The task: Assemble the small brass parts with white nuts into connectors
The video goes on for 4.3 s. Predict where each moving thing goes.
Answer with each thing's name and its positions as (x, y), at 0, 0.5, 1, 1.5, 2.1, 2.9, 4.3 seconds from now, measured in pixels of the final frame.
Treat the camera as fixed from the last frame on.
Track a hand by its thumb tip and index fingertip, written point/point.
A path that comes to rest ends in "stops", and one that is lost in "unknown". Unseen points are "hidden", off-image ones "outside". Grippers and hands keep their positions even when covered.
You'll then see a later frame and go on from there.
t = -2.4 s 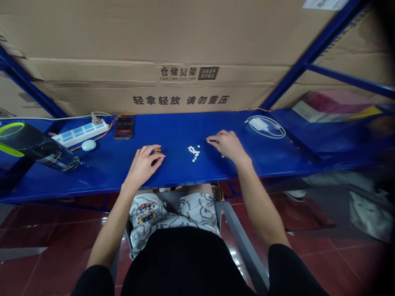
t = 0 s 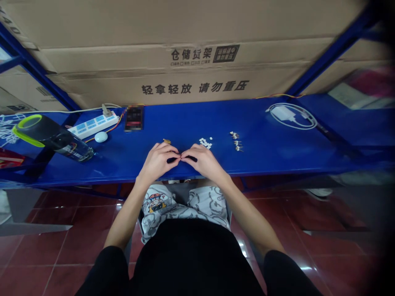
small brass connector pin: (181, 157) (184, 157) (183, 159) (183, 158) (183, 159) (157, 151) (156, 139)
left hand: (180, 158)/(181, 160) (180, 158)/(182, 159) (181, 158)/(183, 157) (181, 159)/(181, 159) (183, 161)/(182, 161) (154, 152)/(154, 153) (181, 158)/(181, 158)
right hand: (182, 159)/(180, 160) (193, 155)/(190, 159) (187, 159)/(185, 160) (186, 156)/(182, 157) (185, 162)/(185, 162) (204, 149)/(199, 149) (184, 155)/(182, 157)

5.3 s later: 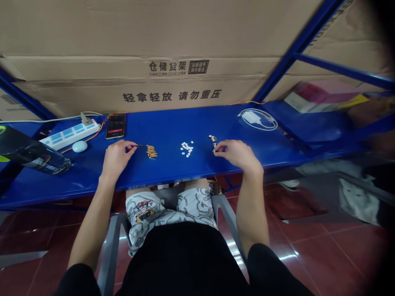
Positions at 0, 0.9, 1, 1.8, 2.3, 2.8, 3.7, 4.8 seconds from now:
small brass connector pin: (215, 151) (167, 164) (167, 165) (168, 165) (166, 165) (164, 165) (166, 164) (139, 153)
left hand: (136, 146)/(137, 146) (165, 166)/(167, 166) (165, 166)/(167, 166) (166, 166)/(166, 166) (166, 167)/(165, 166) (165, 167)/(163, 166) (164, 165)/(166, 166) (136, 152)/(137, 152)
right hand: (216, 153)/(215, 152) (168, 166)/(166, 166) (168, 166)/(165, 165) (170, 167)/(166, 166) (170, 168)/(166, 167) (169, 168)/(165, 167) (169, 166)/(167, 167) (188, 148)/(182, 148)

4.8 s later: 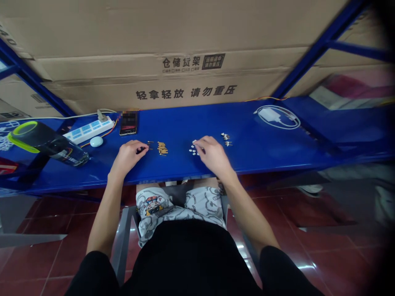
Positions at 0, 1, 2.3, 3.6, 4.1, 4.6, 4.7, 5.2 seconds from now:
small brass connector pin: hidden (223, 149) (181, 163) (150, 155) (149, 146) (148, 146) (148, 146) hidden
left hand: (148, 148)/(149, 148) (160, 149)/(161, 148) (179, 164)/(179, 164) (146, 157)/(146, 156) (146, 149)/(145, 147) (145, 146)/(144, 147) (146, 146)/(145, 147) (182, 162)/(181, 163)
right hand: (200, 145)/(193, 145) (224, 150)/(223, 150) (182, 165)/(180, 164) (198, 148)/(192, 147) (228, 139)/(225, 133) (229, 139)/(226, 136) (228, 139)/(227, 137) (225, 140)/(226, 138)

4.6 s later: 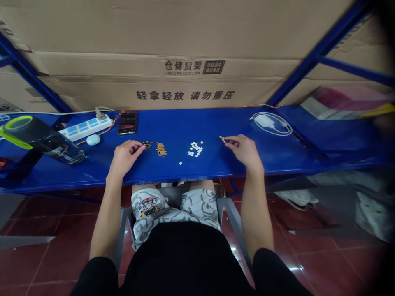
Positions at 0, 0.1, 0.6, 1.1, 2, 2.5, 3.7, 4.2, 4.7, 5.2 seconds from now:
small brass connector pin: hidden hidden (222, 141) (222, 145) (187, 164) (179, 163) (179, 165) (161, 166) (148, 154) (148, 149)
left hand: (144, 147)/(143, 147) (145, 146)/(143, 147) (180, 163)/(179, 164) (185, 155)/(184, 157) (185, 167)/(185, 165) (177, 164)/(179, 161) (178, 166)/(177, 167) (159, 166)/(159, 167) (145, 156)/(145, 155) (145, 151)/(144, 149)
right hand: (226, 142)/(223, 139) (226, 142)/(224, 141) (222, 144)/(223, 141) (222, 145)/(222, 145) (191, 163)/(187, 166) (184, 164)/(176, 164) (183, 167)/(180, 169) (192, 158)/(190, 161) (219, 139)/(215, 137) (224, 140)/(218, 136)

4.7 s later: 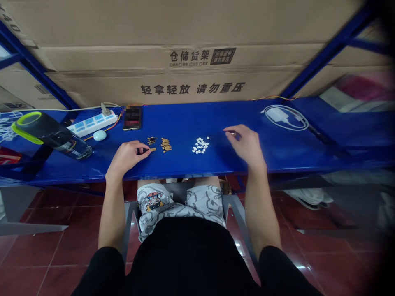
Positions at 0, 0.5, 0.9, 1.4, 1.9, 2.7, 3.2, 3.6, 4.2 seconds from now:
small brass connector pin: (230, 133) (229, 133) (229, 139) (216, 156) (188, 162) (178, 161) stops
left hand: (150, 151)/(150, 150) (149, 146)/(149, 145) (150, 145)/(148, 144) (149, 145)/(148, 145) (162, 151)/(162, 151) (177, 162)/(177, 162) (177, 164)/(177, 164) stops
right hand: (226, 135)/(222, 132) (231, 135)/(226, 132) (228, 140)/(227, 139) (215, 158)/(212, 157) (188, 162)/(183, 162) (179, 163)/(177, 163) (179, 166)/(179, 167) (181, 167)/(181, 171) (183, 167)/(183, 171)

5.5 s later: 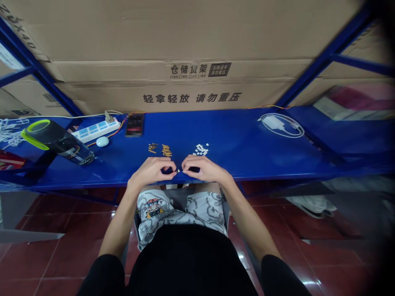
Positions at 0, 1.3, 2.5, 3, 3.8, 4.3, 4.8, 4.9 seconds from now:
small brass connector pin: (177, 170) (155, 162) (153, 150) hidden hidden hidden hidden hidden
pile of small white nuts: (201, 150) (201, 150) (194, 152) (198, 148) (200, 145) (201, 141) (206, 143) (206, 143)
left hand: (175, 172)/(173, 173) (155, 163)/(152, 163) (154, 152)/(144, 163) (168, 161)/(156, 170) (170, 153)/(158, 161) (170, 152)/(159, 160) (182, 162)/(175, 168) (181, 161)/(176, 167)
right hand: (185, 172)/(186, 176) (190, 157)/(189, 159) (195, 151)/(187, 148) (191, 154)/(186, 152) (198, 155)/(190, 147) (196, 146)/(189, 144) (194, 160)/(186, 151) (191, 163)/(183, 155)

